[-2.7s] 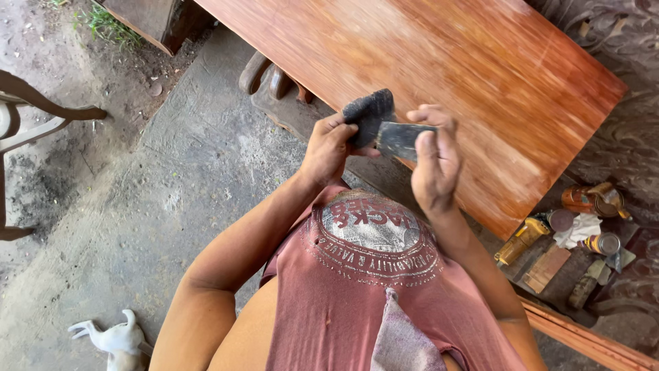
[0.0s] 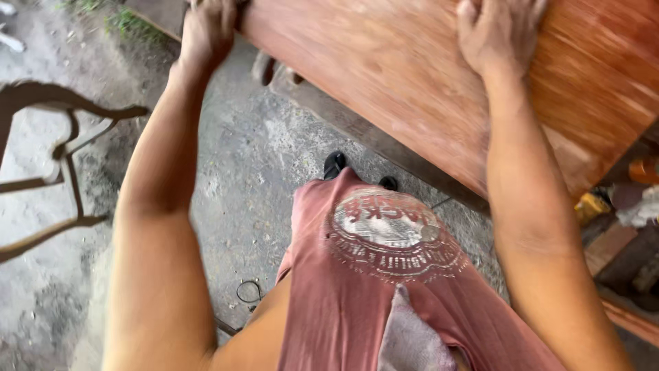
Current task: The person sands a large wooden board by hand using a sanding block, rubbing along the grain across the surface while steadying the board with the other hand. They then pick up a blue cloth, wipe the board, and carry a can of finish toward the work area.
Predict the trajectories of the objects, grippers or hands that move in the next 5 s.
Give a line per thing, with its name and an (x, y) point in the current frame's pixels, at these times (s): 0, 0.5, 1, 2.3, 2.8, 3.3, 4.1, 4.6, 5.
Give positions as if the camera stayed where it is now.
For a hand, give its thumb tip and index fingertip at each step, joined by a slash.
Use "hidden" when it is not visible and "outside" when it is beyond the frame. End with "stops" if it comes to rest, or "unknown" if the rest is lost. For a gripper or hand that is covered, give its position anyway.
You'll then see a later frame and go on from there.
left hand: (247, 17)/outside outside outside outside outside outside outside outside outside

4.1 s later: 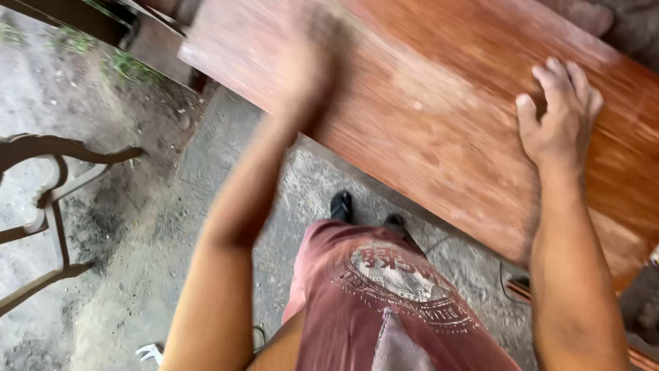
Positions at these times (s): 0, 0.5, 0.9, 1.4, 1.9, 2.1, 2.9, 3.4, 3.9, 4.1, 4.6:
dark sanding block with sandpaper: (332, 23) (321, 26) (213, 40) (386, 158) (424, 207) (443, 131) (647, 334) (561, 261) (554, 238) (574, 228) (512, 146)
left hand: (325, 49)/(325, 21) (322, 54)/(314, 27) (252, 53)/(251, 31) (382, 160)/(387, 157) (417, 199)/(422, 193) (440, 133)/(454, 104) (481, 36)/outside (477, 32)/outside (477, 30)/outside (484, 29)/outside (492, 29)/outside
right hand: (526, 99)/(539, 76) (527, 97)/(539, 73) (523, 94)/(534, 70) (434, 160)/(434, 130) (434, 218)/(442, 202) (427, 195)/(435, 181) (605, 318)/(621, 306) (540, 246)/(575, 246) (543, 236)/(562, 225) (545, 214)/(565, 206) (501, 164)/(530, 148)

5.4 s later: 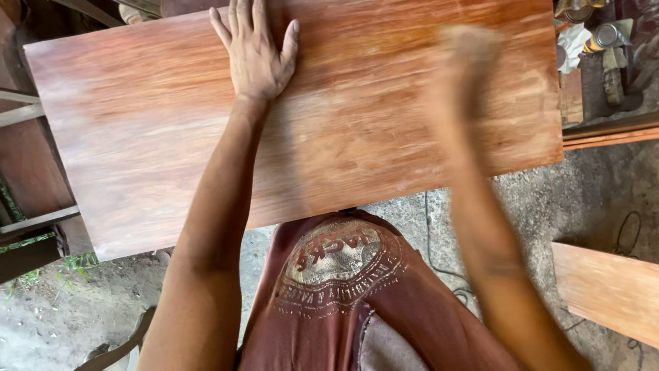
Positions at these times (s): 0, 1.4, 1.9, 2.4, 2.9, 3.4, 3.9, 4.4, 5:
dark sanding block with sandpaper: (470, 41) outside outside outside outside outside (482, 42) (527, 54) (517, 79)
right hand: (445, 42)/(451, 15) outside outside outside (438, 8)/outside (470, 7)/outside (475, 35)/(493, 13) (500, 50)/(523, 29) (504, 76)/(527, 57)

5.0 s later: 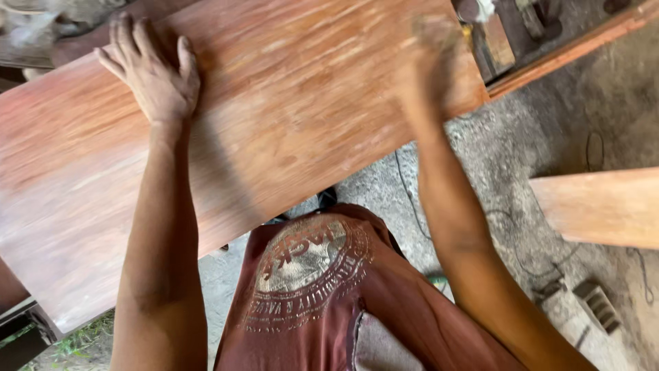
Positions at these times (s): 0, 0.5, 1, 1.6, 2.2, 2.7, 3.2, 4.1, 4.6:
dark sanding block with sandpaper: (435, 33) (465, 73) (421, 78) (300, 154) (288, 164) (137, 164) (58, 204) outside (9, 179)
right hand: (421, 33)/(437, 8) (432, 86)/(437, 65) (409, 90)/(410, 77) (301, 169)/(291, 158) (279, 149)/(277, 138) outside outside outside outside

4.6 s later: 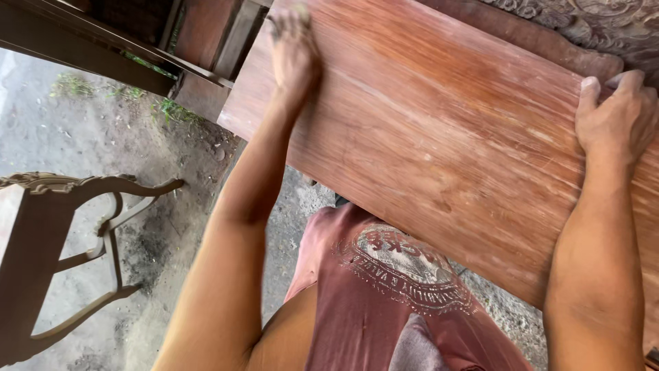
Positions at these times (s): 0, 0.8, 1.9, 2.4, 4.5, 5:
dark sanding block with sandpaper: (290, 23) (412, 70) outside outside (398, 73) (355, 50)
left hand: (289, 17)/outside (405, 89)/(420, 64) (359, 12)/outside (405, 26)/outside (386, 98)/(409, 81) (367, 68)/(377, 43)
right hand: (590, 94)/(611, 96) (598, 90)/(618, 92) (597, 90)/(618, 91) (595, 96)/(613, 99) (582, 82)/(602, 89) (585, 86)/(603, 89)

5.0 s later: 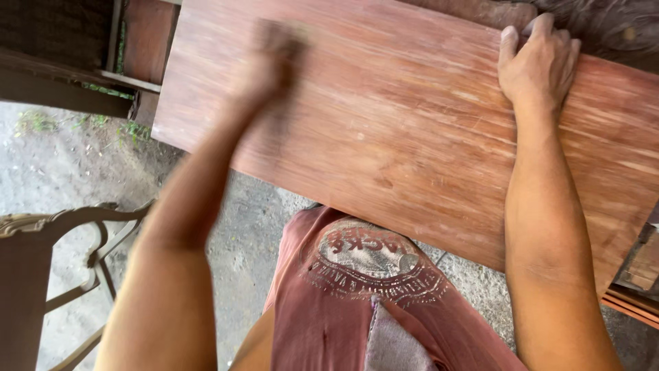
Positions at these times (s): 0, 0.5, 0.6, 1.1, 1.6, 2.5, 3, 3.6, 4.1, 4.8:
dark sanding block with sandpaper: (282, 39) (304, 39) (208, 19) (233, 21) (245, 2) (469, 83) (474, 69) (468, 112) (443, 118) (487, 169)
left hand: (298, 56)/(303, 28) (320, 65)/(321, 36) (255, 33)/(249, 1) (278, 46)/(282, 15) (330, 44)/(344, 13) (465, 104)/(486, 82) (454, 94)/(459, 78) (448, 136)/(473, 110) (431, 150)/(449, 124) (471, 187)/(494, 161)
right hand: (512, 37)/(530, 37) (510, 16)/(541, 16) (508, 15)/(538, 17) (510, 13)/(538, 16) (522, 12)/(537, 19) (535, 2)/(542, 7) (530, 3)/(537, 8) (522, 2)/(537, 14) (519, 4)/(541, 12) (514, 10)/(542, 8)

